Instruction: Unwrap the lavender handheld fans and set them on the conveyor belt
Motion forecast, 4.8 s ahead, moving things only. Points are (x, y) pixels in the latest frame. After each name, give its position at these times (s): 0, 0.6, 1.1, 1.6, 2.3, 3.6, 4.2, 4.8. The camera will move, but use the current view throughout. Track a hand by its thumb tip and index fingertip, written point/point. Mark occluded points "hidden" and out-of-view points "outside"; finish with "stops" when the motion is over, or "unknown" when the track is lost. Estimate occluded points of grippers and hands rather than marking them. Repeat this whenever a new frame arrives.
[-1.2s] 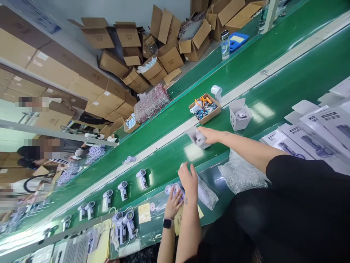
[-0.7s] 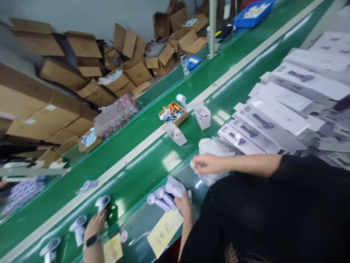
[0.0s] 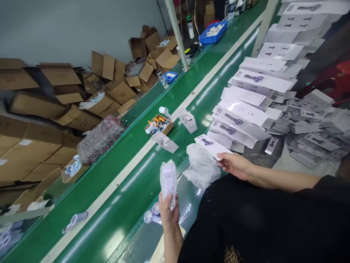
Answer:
white product box: (212, 148) (156, 161) (151, 160) (156, 158) (149, 158) (164, 137) stops
bubble-wrapped lavender fan: (168, 183) (143, 200) (137, 192) (145, 157) (154, 154) stops
lavender handheld fan: (157, 210) (157, 210) (157, 210) (157, 210) (157, 210) (215, 147) (215, 177) (213, 177)
bubble wrap sleeve: hidden hidden hidden hidden hidden (198, 172) (191, 173) (191, 169)
left hand: (172, 193)/(166, 191) (142, 211)/(139, 211) (133, 201)/(132, 202) (141, 158)/(139, 160) (143, 175)/(145, 177) (221, 174)/(214, 170) (203, 176)/(201, 172) (203, 184)/(205, 183)
right hand: (216, 156)/(216, 156) (143, 157)/(140, 160) (154, 167)/(145, 155) (156, 162)/(150, 151) (156, 162)/(148, 152) (213, 149)/(211, 145) (214, 175)/(206, 172) (207, 175)/(207, 170)

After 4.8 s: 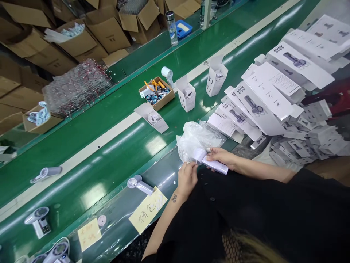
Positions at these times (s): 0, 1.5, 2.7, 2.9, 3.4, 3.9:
white product box: (227, 123) (249, 116) (157, 127) (138, 130) (135, 122) (167, 117)
lavender handheld fan: (209, 160) (226, 156) (94, 129) (104, 127) (164, 119) (164, 119)
lavender handheld fan: (140, 185) (140, 185) (140, 185) (140, 185) (140, 185) (146, 175)
bubble wrap sleeve: (188, 148) (191, 151) (128, 135) (132, 138) (143, 128) hidden
left hand: (197, 165)/(199, 164) (184, 152)/(173, 152) (111, 141)/(109, 145) (124, 138)/(119, 141) (141, 148)/(137, 148) (156, 170)/(157, 174)
right hand: (204, 158)/(204, 153) (293, 112)/(286, 115) unknown

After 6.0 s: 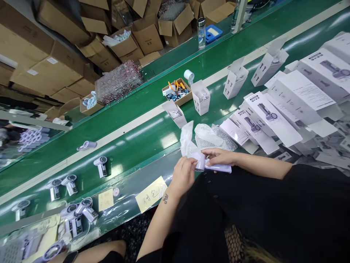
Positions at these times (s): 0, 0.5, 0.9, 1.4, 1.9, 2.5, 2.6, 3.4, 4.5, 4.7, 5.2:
white product box: (272, 117) (272, 117) (272, 117) (272, 117) (272, 117) (272, 117) (272, 117) (223, 105) (176, 122) (178, 121) (171, 120)
lavender handheld fan: (211, 164) (209, 163) (210, 161) (213, 160) (212, 159) (211, 158) (222, 158) (174, 148) (165, 113) (172, 112) (175, 116)
bubble wrap sleeve: (188, 142) (189, 144) (188, 141) (191, 149) (196, 148) (208, 157) (217, 153) (170, 149) (165, 113) (171, 111) (175, 116)
left hand: (196, 165)/(198, 162) (188, 161)/(189, 161) (197, 161)/(199, 159) (205, 164)/(206, 163) (205, 161)/(206, 159) (212, 168)/(209, 151) (211, 162)/(211, 157) (159, 148)/(158, 148) (160, 113)/(161, 113) (173, 118)/(171, 115) (196, 149)/(197, 146)
right hand: (206, 165)/(197, 154) (205, 161)/(204, 155) (206, 156)/(207, 151) (208, 153)/(208, 155) unknown

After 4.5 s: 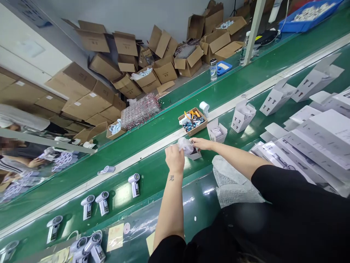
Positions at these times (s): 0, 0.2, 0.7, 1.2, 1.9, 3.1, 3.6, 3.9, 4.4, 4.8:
white product box: (193, 150) (195, 150) (188, 148) (191, 143) (191, 143) hidden hidden hidden hidden hidden
lavender handheld fan: (185, 146) (191, 144) (194, 148) (194, 148) (194, 148) hidden hidden hidden hidden hidden
bubble wrap sleeve: (184, 145) (190, 143) (194, 148) (194, 148) (194, 148) hidden hidden hidden hidden hidden
pile of bubble wrap sleeves: (235, 183) (235, 183) (233, 184) (234, 187) (238, 184) (207, 253) outside stops
left hand: (181, 147)/(180, 147) (193, 151)/(190, 147) (218, 188)/(218, 182) (215, 190)/(216, 189) (235, 204)/(236, 193) unknown
right hand: (193, 146)/(188, 144) (193, 146)/(189, 144) (190, 143)/(187, 140) (238, 185)/(234, 180) (243, 183)/(242, 173) (207, 204)/(204, 190) unknown

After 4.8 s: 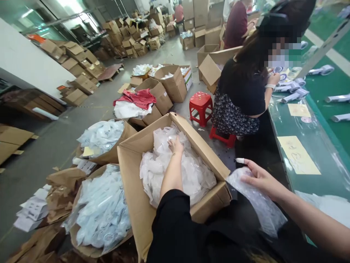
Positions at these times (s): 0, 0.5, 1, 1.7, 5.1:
small bunch of bubble wrap sleeves: (258, 201) (257, 198) (269, 203) (262, 213) (233, 155)
left hand: (184, 141)/(183, 138) (193, 167)/(196, 165) (244, 224)/(252, 230) (246, 196)/(235, 189) unknown
right hand: (243, 176)/(237, 163) (251, 179)/(246, 175) (274, 172)/(262, 164) (275, 185)/(268, 179) (241, 156)/(243, 154)

